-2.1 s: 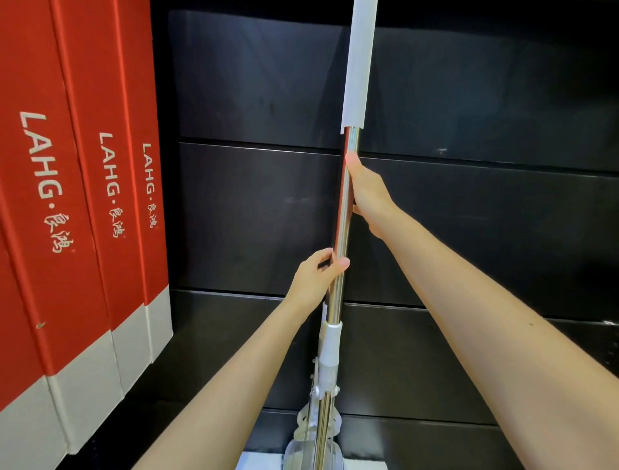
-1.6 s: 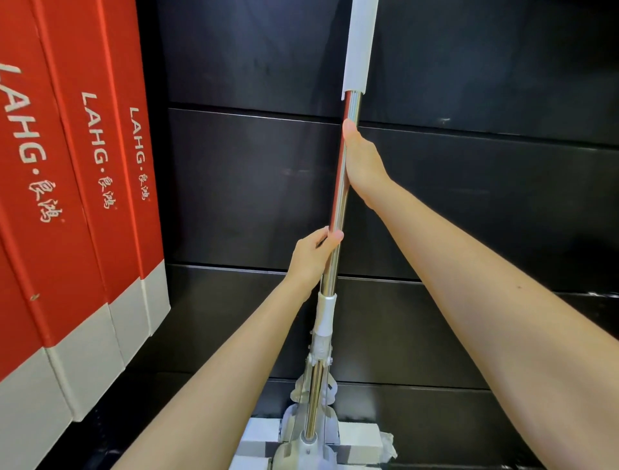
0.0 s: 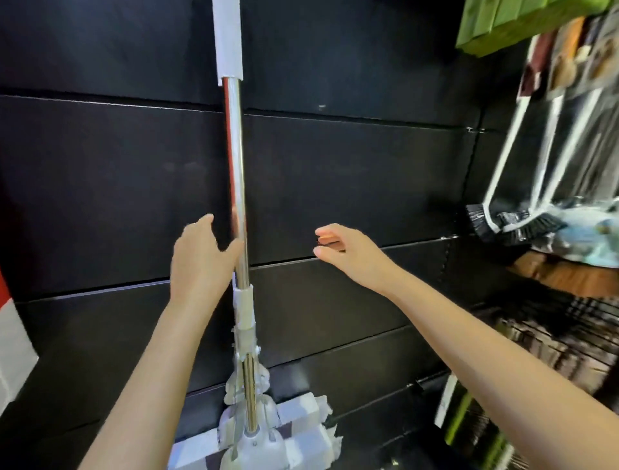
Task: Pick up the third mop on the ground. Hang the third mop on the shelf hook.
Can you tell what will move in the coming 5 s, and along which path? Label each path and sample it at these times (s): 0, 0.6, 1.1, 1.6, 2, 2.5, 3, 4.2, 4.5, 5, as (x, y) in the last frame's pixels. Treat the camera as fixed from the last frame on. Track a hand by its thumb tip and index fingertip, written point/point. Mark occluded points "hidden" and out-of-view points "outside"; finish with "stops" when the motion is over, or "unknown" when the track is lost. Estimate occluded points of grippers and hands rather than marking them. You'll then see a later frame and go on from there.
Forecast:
left hand: (239, 242)/(210, 215) outside outside outside outside outside outside outside outside outside
right hand: (314, 248)/(313, 231) outside unknown

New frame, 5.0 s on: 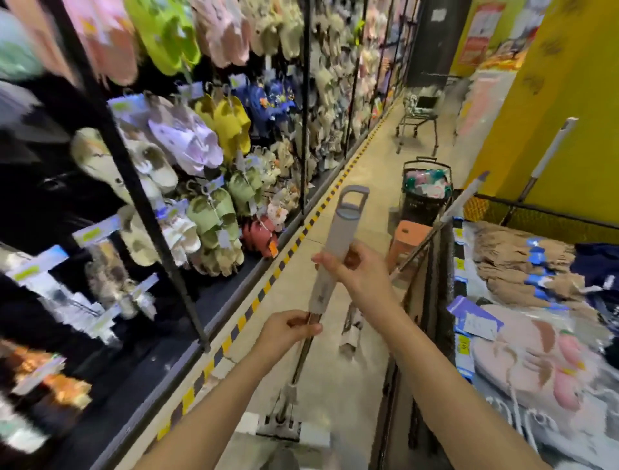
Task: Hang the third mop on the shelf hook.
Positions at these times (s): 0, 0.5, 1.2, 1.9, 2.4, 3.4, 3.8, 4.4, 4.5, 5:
white mop with steel pole: (305, 349) outside hidden hidden hidden hidden hidden hidden hidden hidden
left hand: (323, 325)/(317, 330) outside unknown
right hand: (319, 253)/(320, 249) outside unknown

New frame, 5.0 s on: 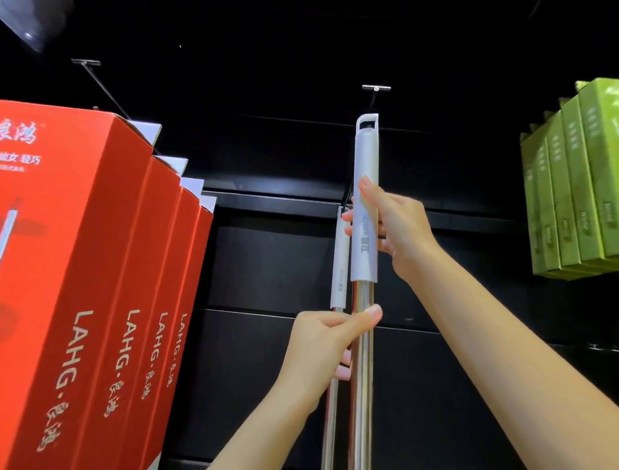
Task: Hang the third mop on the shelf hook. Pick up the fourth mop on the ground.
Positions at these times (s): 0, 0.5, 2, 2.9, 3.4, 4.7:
white mop with steel pole: (362, 436) (346, 442) (331, 438) (332, 458) (329, 464) outside
left hand: (380, 308)/(376, 339) (364, 323)/(350, 349) (347, 323)/(336, 347) (354, 370)/(341, 370) (341, 389)/(329, 377) unknown
right hand: (360, 177)/(354, 195) (353, 204)/(349, 220) (341, 241)/(338, 247) (338, 283)/(347, 277) (340, 291)/(335, 302) unknown

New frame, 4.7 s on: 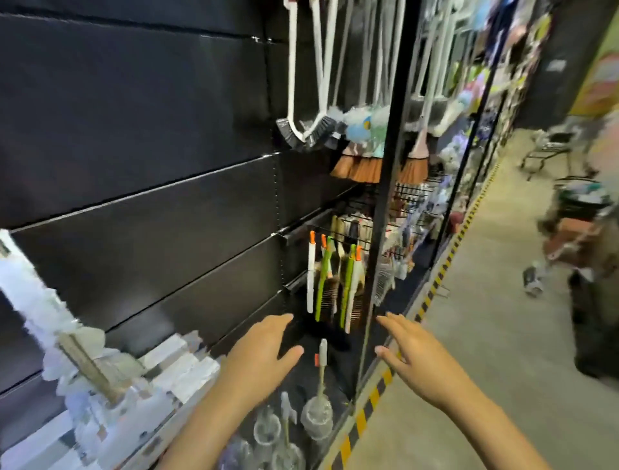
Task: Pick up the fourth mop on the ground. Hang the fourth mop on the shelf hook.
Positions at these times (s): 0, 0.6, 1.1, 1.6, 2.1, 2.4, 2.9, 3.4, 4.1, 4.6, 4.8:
white mop with steel pole and grey loop: (566, 247) (566, 247) (566, 247) (566, 247) (566, 247) (566, 247) (596, 250) (573, 249) (504, 229) (466, 253) (462, 270)
left hand: (304, 341)/(294, 305) (570, 338)/(552, 317) (519, 260)/(506, 254) (585, 217)/(576, 214) (566, 192)/(557, 191) (573, 177)/(568, 176) (587, 170)/(582, 172) (583, 173)/(577, 175) (556, 176)/(543, 177) (545, 184)/(543, 181) (545, 192)/(546, 191)
right hand: (372, 342)/(374, 307) outside (596, 276)/(597, 272) outside (610, 196)/(610, 196) (615, 185)/(617, 185) outside outside (567, 141)/(566, 142) (566, 142)/(567, 138) (580, 141)/(577, 140)

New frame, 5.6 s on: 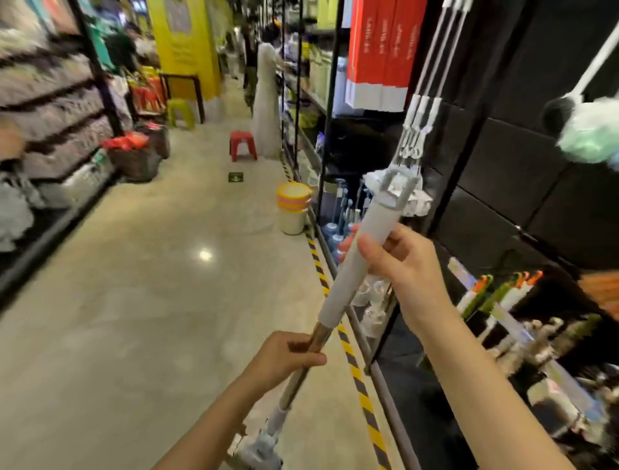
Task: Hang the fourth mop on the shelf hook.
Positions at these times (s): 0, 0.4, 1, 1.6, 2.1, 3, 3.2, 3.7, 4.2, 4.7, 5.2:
white mop with steel pole and grey loop: (300, 373) (284, 301) (285, 237) (302, 195) (322, 179) (367, 138) (377, 134) (404, 106) (411, 78) (418, 71) (423, 78)
left hand: (327, 359)/(317, 358) (301, 255)/(293, 263) (291, 189)/(291, 188) (305, 145)/(304, 150) (316, 128)/(314, 129) (358, 79)/(355, 83) (367, 74)/(367, 84) (379, 53)/(381, 63) (388, 20)/(385, 33) (399, 13)/(392, 25) (405, 18)/(397, 32)
right hand: (356, 238)/(351, 230) (305, 145)/(303, 145) (292, 102)/(294, 103) (304, 76)/(307, 77) (313, 71)/(315, 69) (360, 18)/(365, 18) (368, 16)/(373, 16) outside outside outside outside

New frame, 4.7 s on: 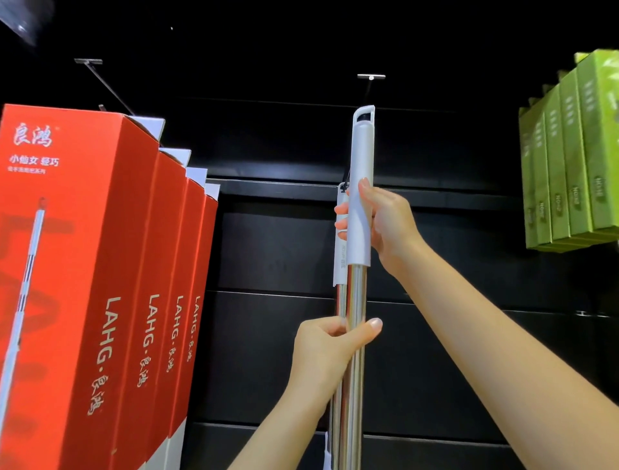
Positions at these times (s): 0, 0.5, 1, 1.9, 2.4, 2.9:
white mop with steel pole and grey loop: (351, 422) (344, 421) (342, 427) (343, 428) (340, 434) (339, 438)
left hand: (378, 319)/(363, 353) (367, 326)/(343, 361) (362, 327)/(345, 358) (356, 321)/(350, 337) (354, 343)/(347, 335) (350, 342)/(340, 328)
right hand: (359, 180)/(349, 190) (352, 201)/(342, 209) (346, 215)/(344, 219) (343, 230)/(341, 232) (341, 233)/(347, 242) (344, 255)/(341, 266)

